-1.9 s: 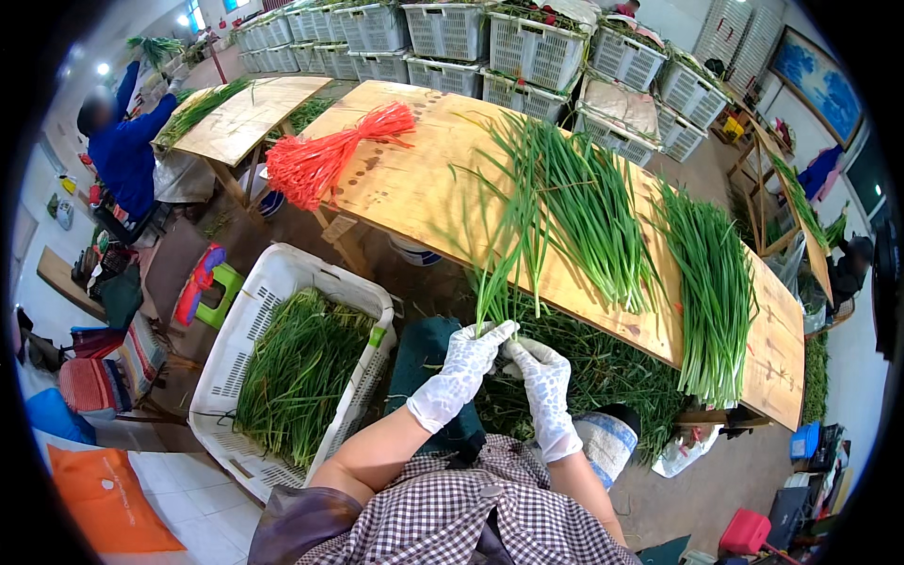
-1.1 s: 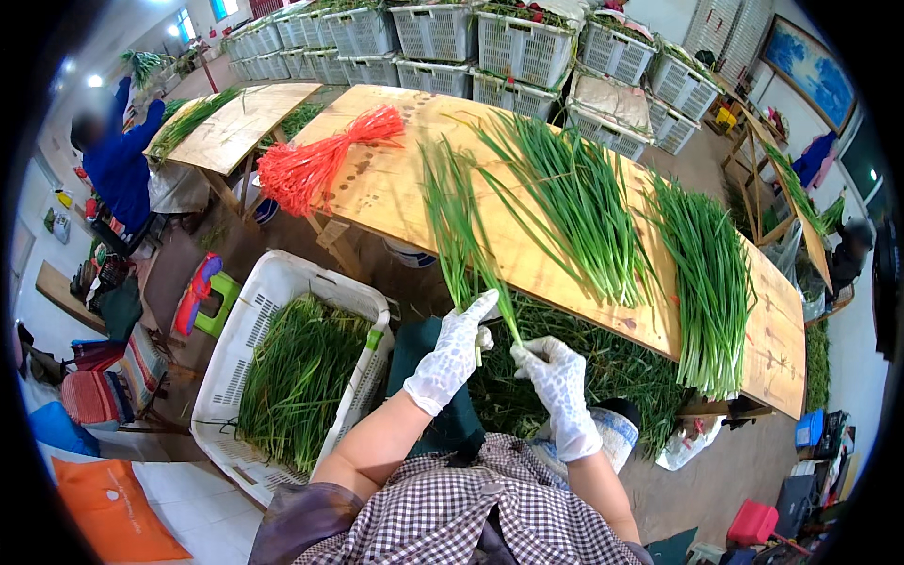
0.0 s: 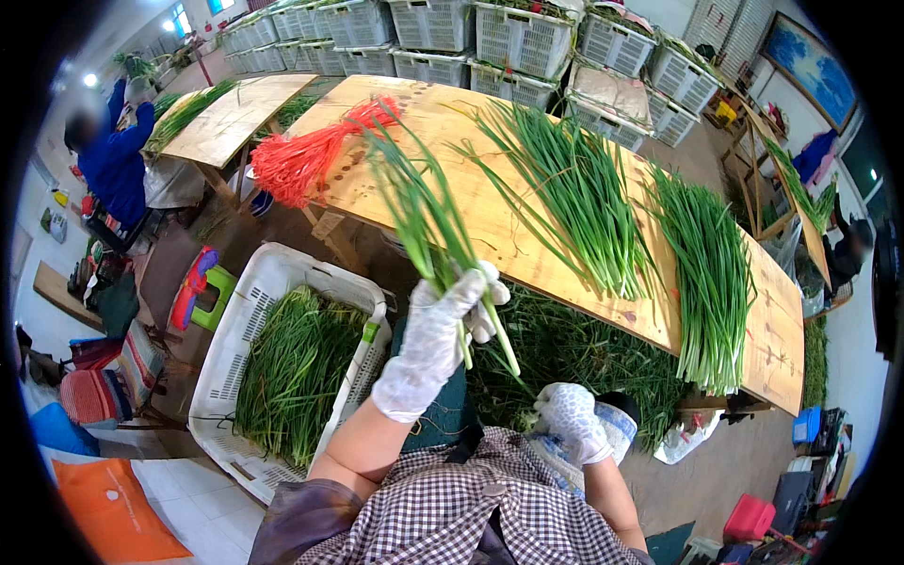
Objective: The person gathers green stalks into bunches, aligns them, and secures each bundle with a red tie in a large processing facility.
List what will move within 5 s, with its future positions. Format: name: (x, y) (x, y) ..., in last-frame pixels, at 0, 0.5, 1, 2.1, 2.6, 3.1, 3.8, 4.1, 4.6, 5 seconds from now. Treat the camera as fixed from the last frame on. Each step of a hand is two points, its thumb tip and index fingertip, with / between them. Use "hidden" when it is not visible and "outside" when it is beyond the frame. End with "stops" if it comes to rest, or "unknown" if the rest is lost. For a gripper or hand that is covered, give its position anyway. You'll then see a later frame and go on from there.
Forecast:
bunch of green stalks: (431, 226) (473, 229) (458, 232) (411, 223) (419, 229) (450, 242) (457, 209) (511, 201) (477, 207) (477, 232)
single green stalk: hidden hidden hidden (534, 245) (533, 249) (531, 280) hidden hidden hidden hidden
left hand: (478, 269)/(487, 275) (506, 296)/(492, 313) (511, 301)/(510, 295) (473, 269)/(460, 273) (480, 276)/(471, 280) (514, 311)/(494, 308) (500, 228)/(498, 243) (539, 254)/(526, 280) (525, 268)/(518, 275) (525, 302)/(513, 298)
right hand: (534, 403)/(544, 398) (604, 275)/(608, 272) (535, 351)/(518, 350) (557, 302)/(558, 310) (532, 294)/(528, 297) (528, 334)/(523, 333) (532, 355)/(532, 346) (615, 292)/(618, 291) (591, 267)/(602, 273) (536, 342)/(536, 341)

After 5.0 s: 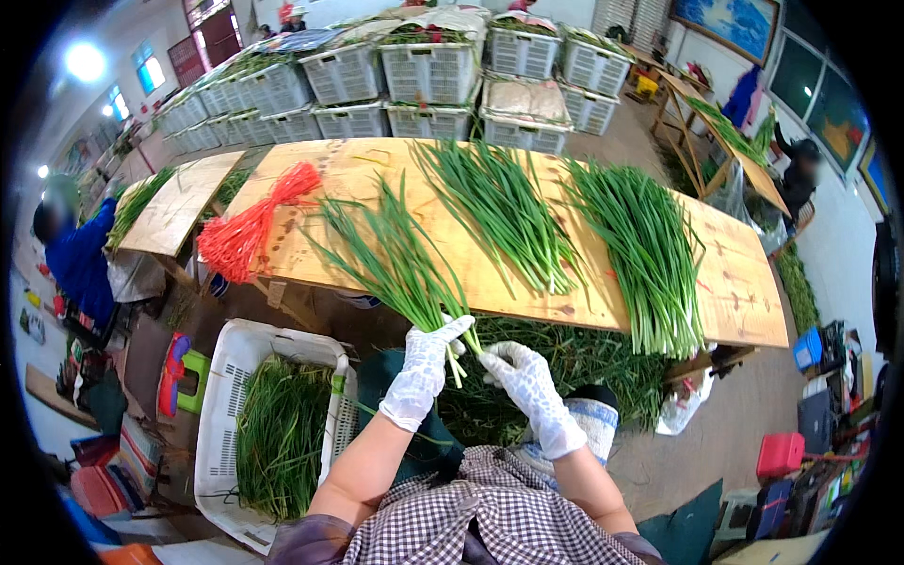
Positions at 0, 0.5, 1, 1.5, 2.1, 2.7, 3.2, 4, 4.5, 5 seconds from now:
bunch of green stalks: (407, 268) (398, 255) (417, 236) (419, 264) (400, 264) (371, 260) (381, 280) (414, 268) (421, 270) (388, 264)
left hand: (466, 322)/(454, 321) (473, 299)/(459, 289) (458, 284)/(466, 303) (479, 313)/(469, 313) (467, 309)/(446, 306) (437, 297)/(421, 286) (460, 306)/(458, 309) (476, 324)/(461, 319) (483, 323)/(471, 315) (453, 310)/(450, 307)
right hand: (483, 356)/(485, 356) (522, 351)/(517, 339) (560, 280)/(575, 277) (494, 356)/(492, 350) (496, 375)/(501, 374) (492, 399)/(503, 397) (476, 327)/(487, 328) (482, 341)/(480, 343) (486, 354)/(478, 353) (501, 304)/(507, 308)

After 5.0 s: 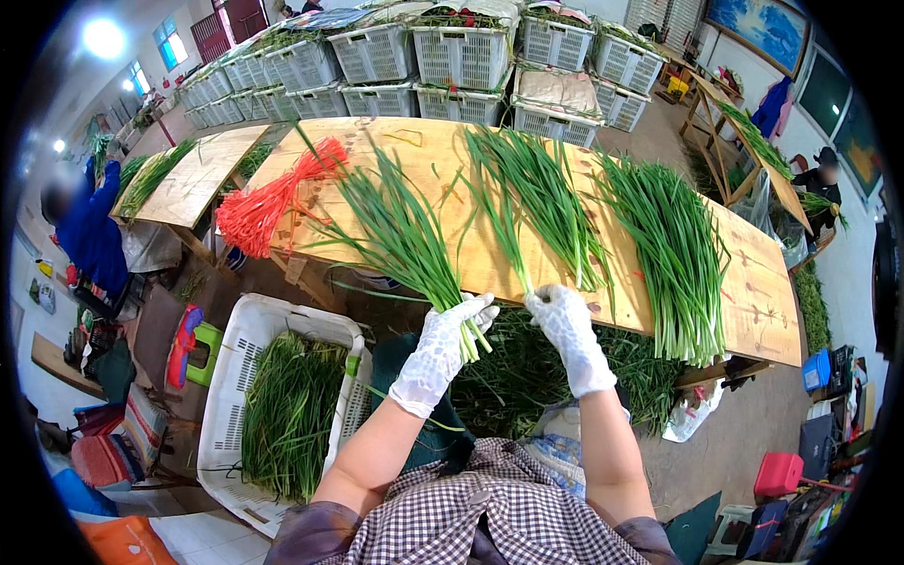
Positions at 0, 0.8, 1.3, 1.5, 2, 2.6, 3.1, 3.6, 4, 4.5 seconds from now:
bunch of green stalks: (414, 247) (448, 255) (436, 246) (440, 245) (440, 256) (419, 251) (413, 253) (444, 244) (453, 238) (422, 246)
left hand: (478, 299)/(475, 295) (495, 308)/(489, 294) (485, 297)/(483, 300) (493, 298)/(492, 300) (496, 313)/(490, 308) (485, 298)/(470, 297) (470, 303)/(460, 298) (493, 294)/(488, 292) (482, 290)/(489, 263) (460, 291)/(463, 288)
right hand: (526, 296)/(531, 301) (498, 365)/(506, 357) (576, 271)/(589, 279) (576, 269)/(590, 278) (501, 350)/(502, 340) (530, 375)/(535, 374) (500, 372)/(499, 373) (549, 292)/(555, 294) (585, 277)/(594, 284) (553, 302)/(542, 300)

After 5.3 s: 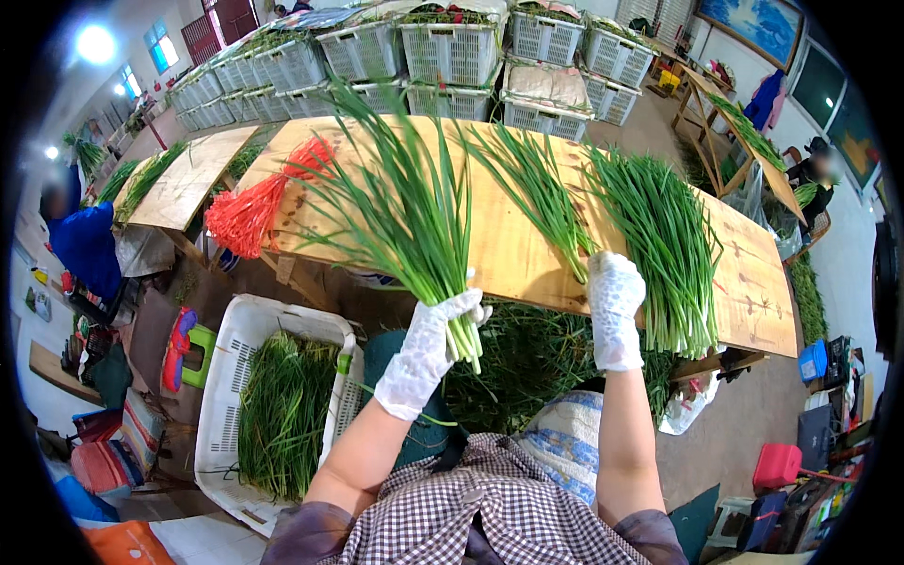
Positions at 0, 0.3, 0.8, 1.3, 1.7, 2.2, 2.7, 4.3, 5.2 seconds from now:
bunch of green stalks: (424, 233) (418, 246) (430, 246) (408, 241) (430, 250) (432, 244) (422, 246) (419, 221) (437, 255)
left hand: (473, 293)/(470, 273) (462, 291)/(462, 281) (478, 303)/(471, 297) (456, 286)/(452, 285) (474, 309)/(466, 289) (473, 286)/(473, 290) (466, 294)/(469, 293) (462, 280)/(461, 256) (486, 326)/(480, 314)
right hand: (591, 259)/(599, 261) (580, 256)/(594, 257) (496, 352)/(499, 347) (528, 358)/(530, 353) (522, 306)/(529, 308) (588, 265)/(593, 272) (534, 288)/(548, 290) (523, 397)/(530, 390) (504, 328)/(505, 327)

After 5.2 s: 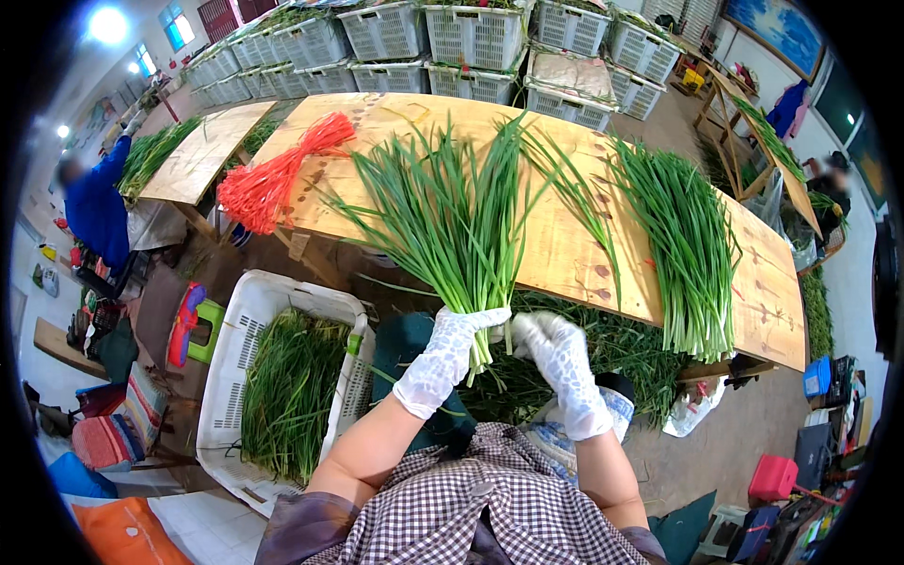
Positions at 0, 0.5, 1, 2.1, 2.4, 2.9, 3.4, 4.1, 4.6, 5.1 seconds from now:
bunch of green stalks: (459, 237) (441, 234) (446, 231) (429, 221) (434, 142) (494, 211) (486, 208) (498, 223) (501, 260) (499, 270)
left hand: (505, 314)/(499, 301) (489, 307)/(482, 299) (492, 299)/(482, 286) (467, 268)/(463, 259) (492, 222)/(489, 203) (545, 266)/(544, 261) (537, 249)/(542, 244) (542, 269)/(560, 265) (534, 353)/(544, 336) (515, 334)/(547, 334)
right hand: (525, 317)/(525, 316) (598, 246)/(589, 258) (505, 331)/(509, 329) (530, 349)/(532, 343) (520, 282)/(516, 271) (559, 340)/(558, 340) (581, 312)/(590, 285) (573, 312)/(573, 273) (535, 324)/(530, 325) (573, 322)/(575, 319)

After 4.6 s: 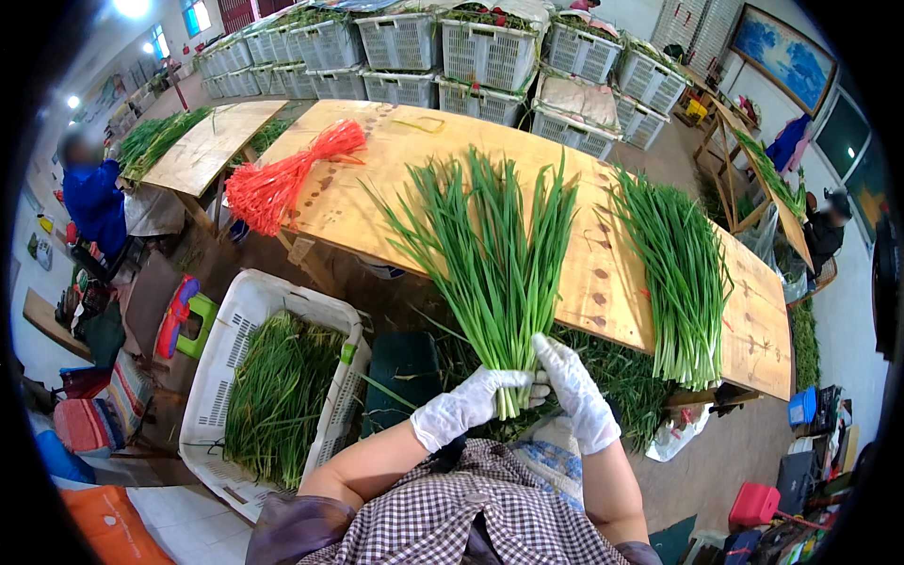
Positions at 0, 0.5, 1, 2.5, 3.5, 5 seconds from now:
bunch of green stalks: (501, 282) (499, 293) (496, 266) (539, 260) (526, 258) (522, 257)
left hand: (528, 374)/(538, 358) (511, 355)/(541, 356) (526, 371)/(526, 352) (573, 296)/(593, 298) (572, 314)/(575, 314) (565, 312)/(564, 307)
right hand: (531, 346)/(525, 347) (568, 346)/(569, 343) (488, 350)/(509, 320) (664, 353)/(633, 318) (593, 338)/(594, 337) (577, 413)/(577, 400)

